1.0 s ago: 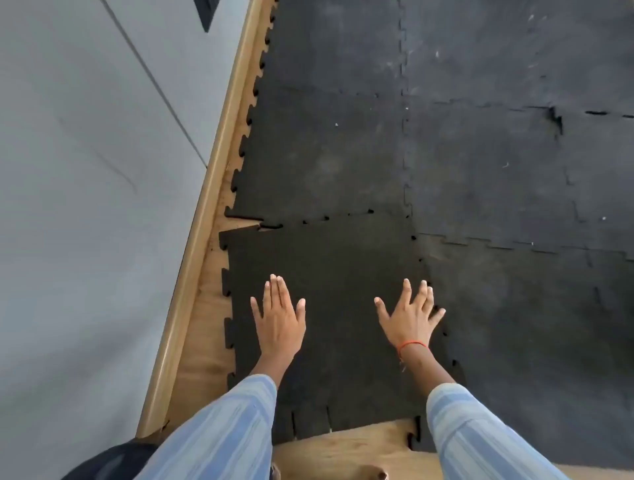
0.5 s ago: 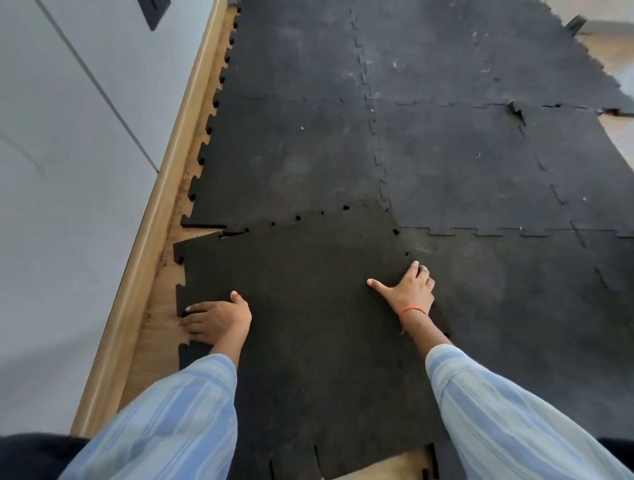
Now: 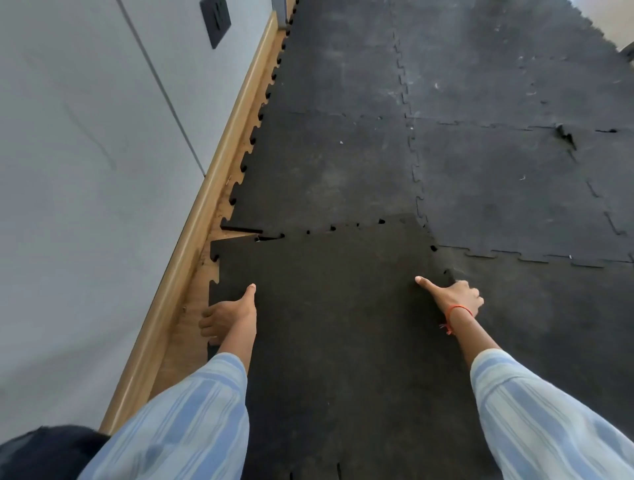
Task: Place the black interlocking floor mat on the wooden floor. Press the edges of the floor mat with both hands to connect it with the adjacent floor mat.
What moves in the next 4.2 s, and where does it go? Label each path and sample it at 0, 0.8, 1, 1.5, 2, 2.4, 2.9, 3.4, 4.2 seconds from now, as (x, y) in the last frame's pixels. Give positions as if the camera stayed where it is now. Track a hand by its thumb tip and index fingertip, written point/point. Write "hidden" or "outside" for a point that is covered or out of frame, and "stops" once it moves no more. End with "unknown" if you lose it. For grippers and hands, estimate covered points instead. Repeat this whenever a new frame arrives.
black interlocking floor mat: (339, 343) (324, 344) (320, 345) (311, 345) (307, 342) stops
left hand: (251, 285)/(205, 313) (243, 269)/(194, 288) (270, 280)/(215, 283) (344, 304)/(304, 266) (350, 293)/(307, 259) (336, 276)/(304, 235) (364, 276)/(349, 242) (366, 274)/(349, 242) (425, 282)/(431, 258)
right hand: (418, 276)/(458, 289) (427, 303)/(451, 312) (426, 303)/(448, 313) (420, 321)/(443, 331) (424, 304)/(452, 297) (383, 272)/(413, 246) (375, 279)/(414, 250) (400, 279)/(438, 262) (418, 312)/(452, 300)

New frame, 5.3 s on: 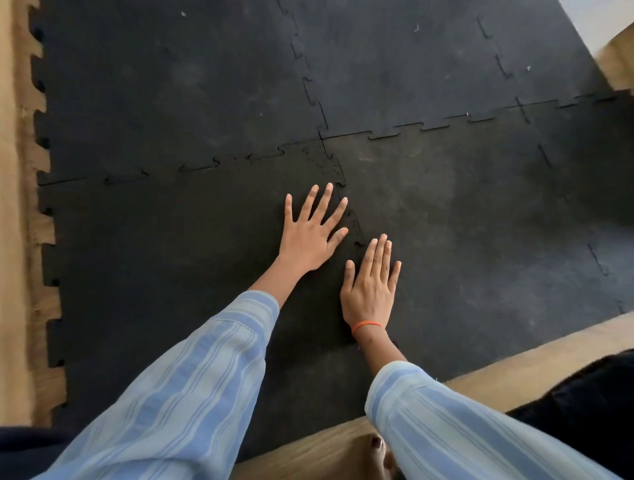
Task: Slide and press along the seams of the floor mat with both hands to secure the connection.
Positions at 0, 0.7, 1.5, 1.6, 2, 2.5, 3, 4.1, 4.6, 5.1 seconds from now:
left hand: (345, 227)/(343, 194) (341, 239)/(335, 210) (333, 232)/(331, 206) (335, 233)/(333, 206) (322, 215)/(318, 190) (322, 214)/(318, 189) (301, 201)/(290, 180) (142, 200)/(99, 184) (203, 241)/(172, 225) (241, 295)/(213, 278)
right hand: (353, 263)/(378, 242) (355, 306)/(373, 282) (345, 265)/(362, 241) (345, 265)/(361, 241) (337, 231)/(347, 208) (370, 319)/(386, 297) (326, 215)/(338, 189) (229, 189)/(226, 161) (277, 229)/(288, 206) (311, 289)/(321, 266)

